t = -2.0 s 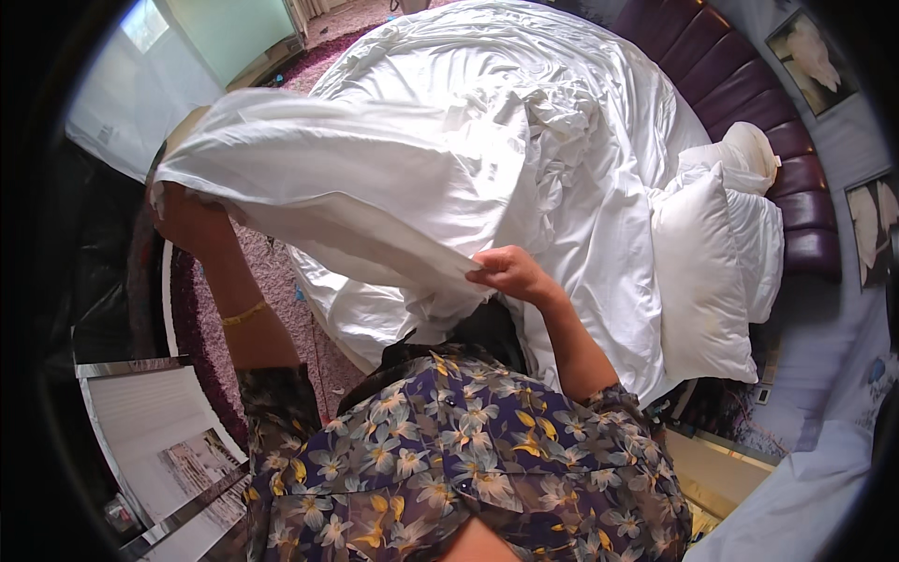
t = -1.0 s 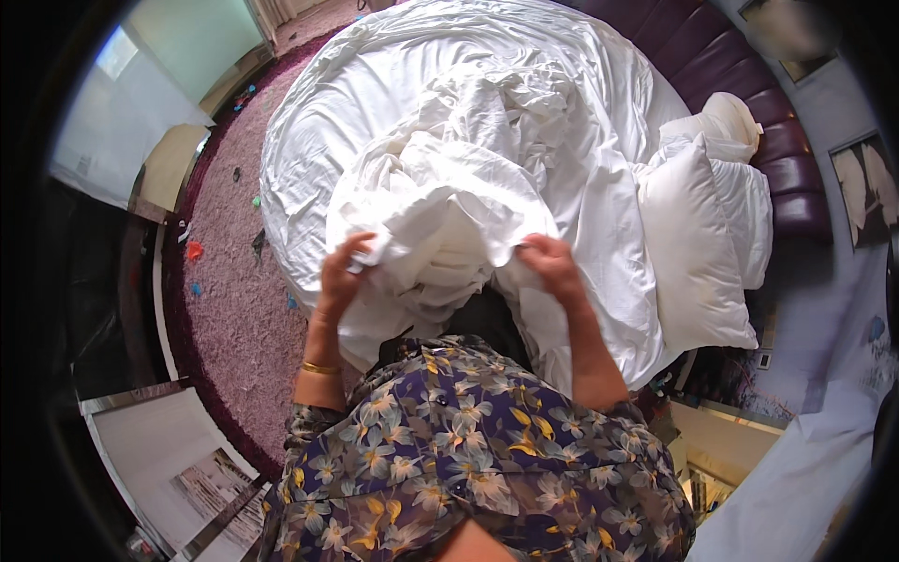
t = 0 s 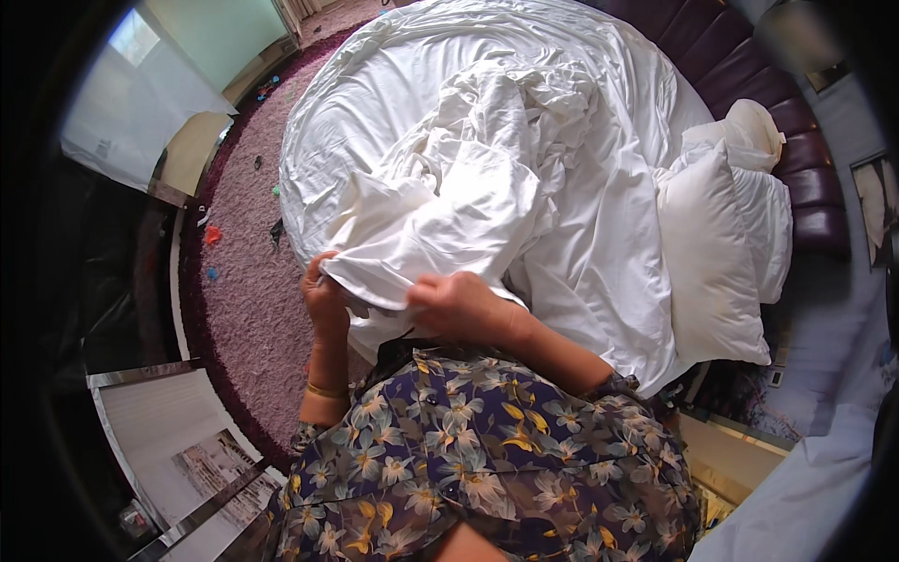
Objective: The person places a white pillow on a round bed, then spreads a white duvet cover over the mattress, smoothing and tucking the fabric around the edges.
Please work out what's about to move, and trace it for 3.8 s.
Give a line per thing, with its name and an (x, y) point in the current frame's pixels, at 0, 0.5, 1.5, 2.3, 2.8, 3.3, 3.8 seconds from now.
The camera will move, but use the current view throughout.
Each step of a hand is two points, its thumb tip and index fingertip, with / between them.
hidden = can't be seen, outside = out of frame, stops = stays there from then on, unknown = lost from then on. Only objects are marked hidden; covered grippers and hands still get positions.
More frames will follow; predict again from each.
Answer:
white duvet cover: (464, 197) (484, 192) (473, 204) (456, 194) (450, 185) (466, 190) (531, 218)
left hand: (340, 265)/(339, 257) (401, 281)/(396, 268) (385, 276)/(381, 262) (409, 278)/(403, 256) (469, 292)/(460, 249) (405, 241)/(398, 231) (429, 261)/(461, 263)
right hand: (425, 315)/(431, 302) (581, 234)/(571, 226) (598, 242)/(595, 230) (504, 269)/(492, 232) (447, 284)/(433, 269) (521, 212)/(510, 209) (660, 291)/(648, 282)

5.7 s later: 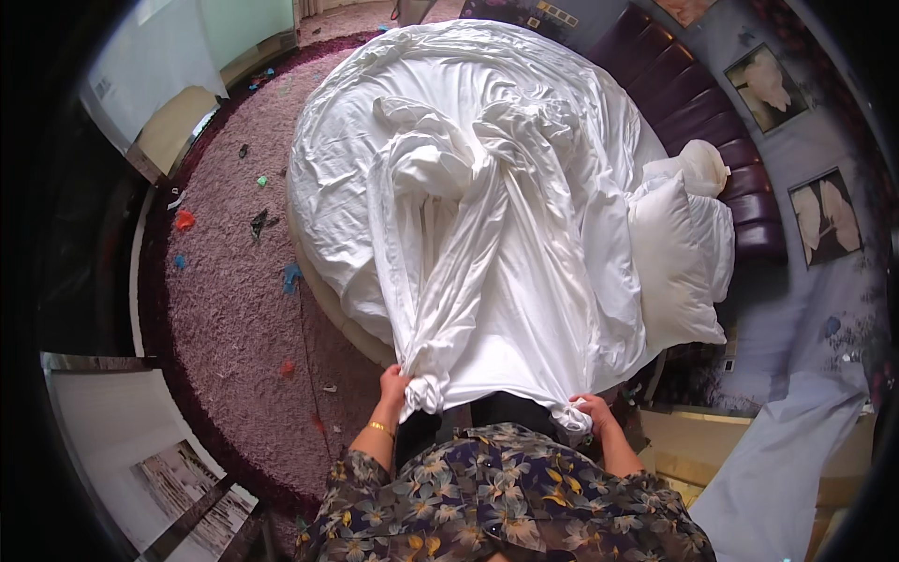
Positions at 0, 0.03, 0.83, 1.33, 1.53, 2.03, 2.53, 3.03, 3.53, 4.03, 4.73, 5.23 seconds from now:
white duvet cover: (485, 246) (483, 249) (494, 271) (517, 320) (505, 315) (497, 282) (486, 263) (524, 283) (530, 280) (477, 283) (498, 291) (479, 263)
left hand: (415, 377)/(411, 366) (414, 382)/(410, 370) (426, 364)/(425, 357) (457, 427)/(448, 423) (430, 422)/(429, 418) (289, 238)/(301, 220) (392, 366)/(392, 358) (457, 379)/(451, 371) (490, 397)/(466, 384) (428, 385)/(428, 382) (467, 407)/(472, 388) (392, 335)/(397, 329)
right hand: (576, 405)/(571, 398) (575, 406)/(570, 400) (542, 386)/(546, 383) (581, 460)/(584, 461) (569, 432)/(566, 432) (546, 344)/(540, 335) (594, 356)/(581, 352) (653, 348)/(654, 343) (451, 356)/(460, 337) (432, 296)/(430, 295) (456, 367)/(453, 363) (442, 396)/(429, 382)

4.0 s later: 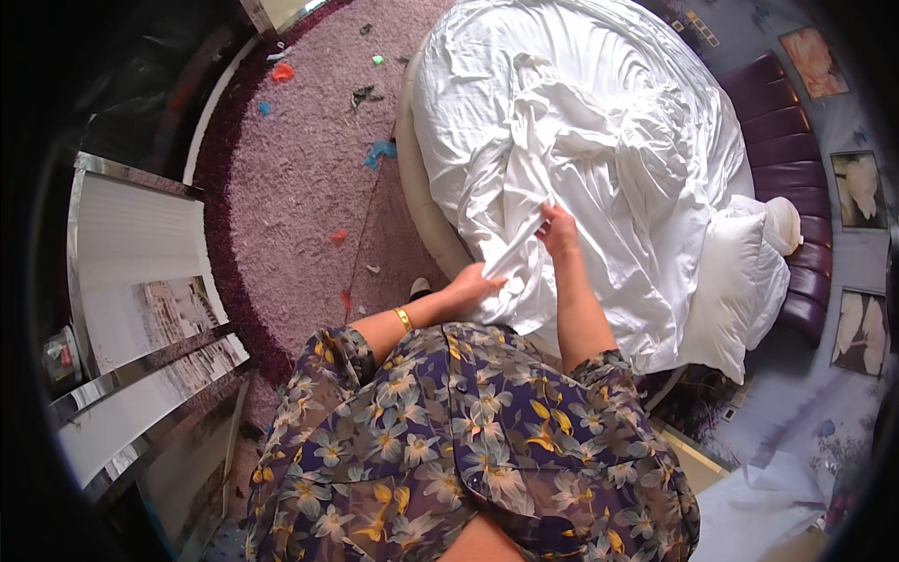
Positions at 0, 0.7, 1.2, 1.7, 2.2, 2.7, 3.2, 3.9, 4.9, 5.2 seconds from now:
white duvet cover: (590, 211) (608, 224) (595, 197) (569, 152) (597, 156) (600, 159) (592, 112) (582, 86) (585, 65) (569, 35)
left hand: (507, 281)/(505, 280) (541, 314)/(548, 301) (479, 230)/(484, 227) (448, 148)/(452, 139) (495, 141)/(512, 150) (490, 125)/(490, 129) (431, 157)/(435, 153) (470, 92)/(472, 103) (574, 80)/(576, 96) outside
right hand: (542, 205)/(539, 205) (537, 278)/(534, 274) (526, 291)/(516, 276) (433, 234)/(434, 219) (441, 256)/(439, 235) (541, 253)/(539, 236) (474, 119)/(505, 129) (445, 91)/(448, 98) (389, 35)/(393, 39) (472, 13)/(474, 15)

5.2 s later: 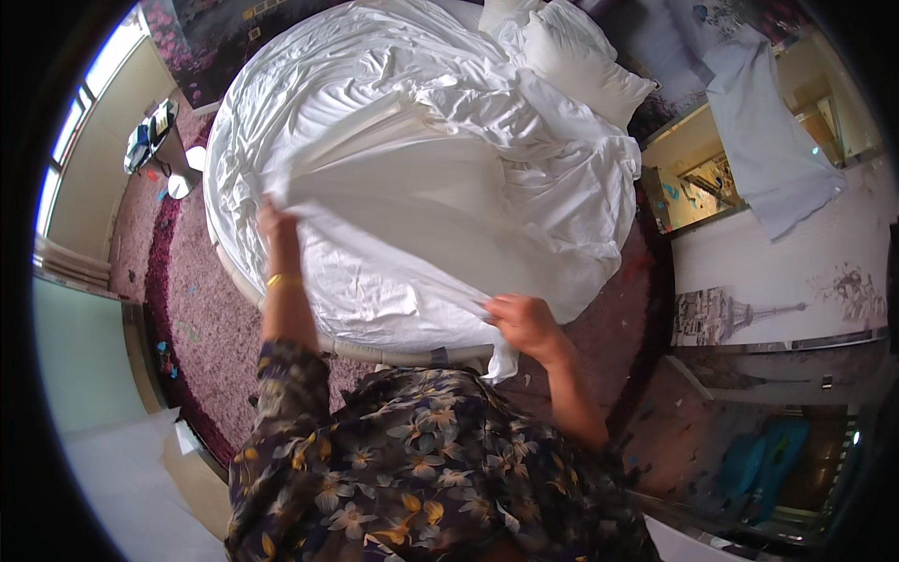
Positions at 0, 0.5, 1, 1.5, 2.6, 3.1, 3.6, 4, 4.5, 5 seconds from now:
white duvet cover: (471, 197) (438, 208) (446, 204) (479, 201) (438, 244) (389, 211) (411, 222) (379, 218) (297, 214) (347, 223)
left hand: (273, 197)/(282, 193) (363, 249)/(365, 248) (395, 240)/(407, 241) (405, 205)/(417, 202) (302, 277)/(309, 269) (197, 204)/(187, 199) (389, 319)/(390, 315) (348, 347)/(358, 331) (317, 255)/(332, 259) (329, 158)/(337, 152)
right hand: (494, 315)/(499, 313) (450, 283)/(447, 252) (433, 302)/(435, 300) (476, 393)/(476, 392) (543, 288)/(527, 271) (523, 252)/(520, 244) (369, 290)/(378, 280) (355, 296)/(359, 292) (306, 244)/(312, 233) (336, 259)/(345, 244)

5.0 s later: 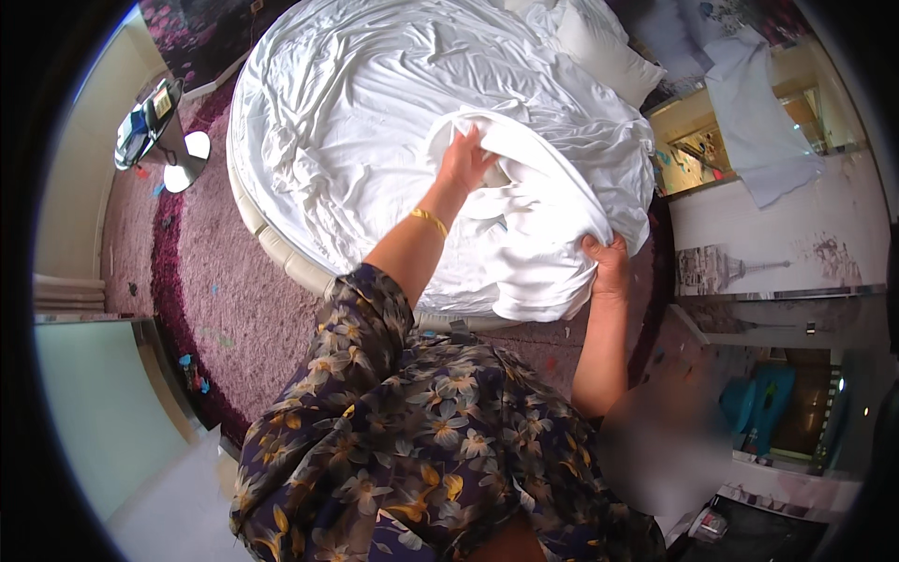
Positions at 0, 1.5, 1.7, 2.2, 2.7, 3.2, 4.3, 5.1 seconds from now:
white duvet cover: (541, 204) (496, 200) (505, 203) (498, 203) (489, 208) (477, 201) (479, 197) (330, 160)
left hand: (476, 137)/(483, 131) (375, 248)/(374, 246) (400, 242)/(397, 233) (447, 266)/(449, 263) (337, 242)/(331, 242) (262, 217)/(271, 214) (309, 282)/(311, 284) (202, 252)/(203, 247)
right hand: (583, 238)/(582, 225) (540, 286)/(542, 281) (530, 302)/(526, 296) (538, 321)/(533, 322) (539, 308)/(531, 307) (561, 283)/(553, 274) (473, 295)/(467, 291) (252, 209)/(262, 215)

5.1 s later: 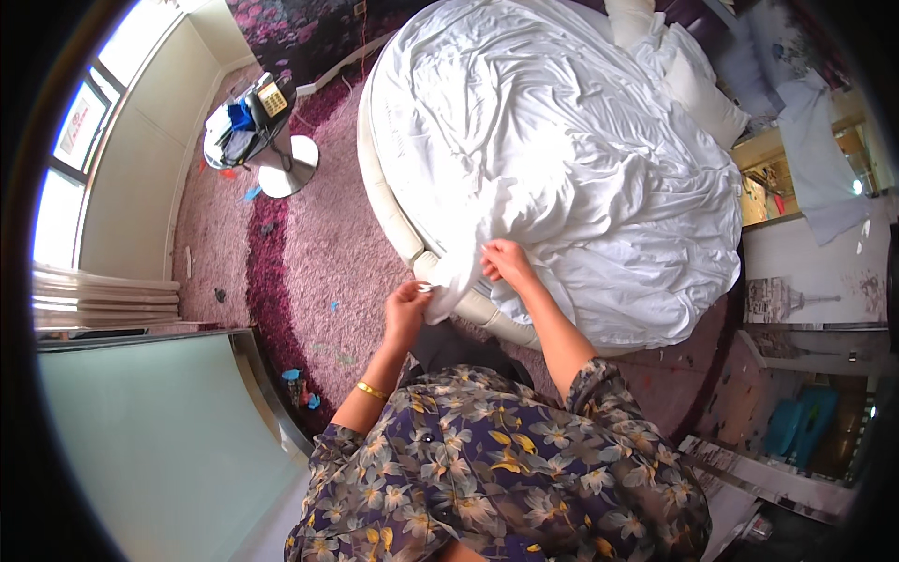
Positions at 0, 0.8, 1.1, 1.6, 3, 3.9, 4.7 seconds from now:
white duvet cover: (590, 225) (573, 165) (567, 161) (539, 141) (557, 129) (534, 105) (571, 132)
left hand: (427, 290)/(429, 284) (424, 229)/(448, 209) (406, 218)/(428, 215) (342, 181)/(349, 182) (503, 129)/(512, 154) (455, 137)/(461, 137) (513, 155)/(524, 165)
right hand: (482, 249)/(483, 254) (471, 220)/(472, 222) (485, 205)/(479, 204) (456, 200)/(453, 194) (342, 141)/(342, 147) (426, 144)/(434, 156) (394, 146)/(403, 156)

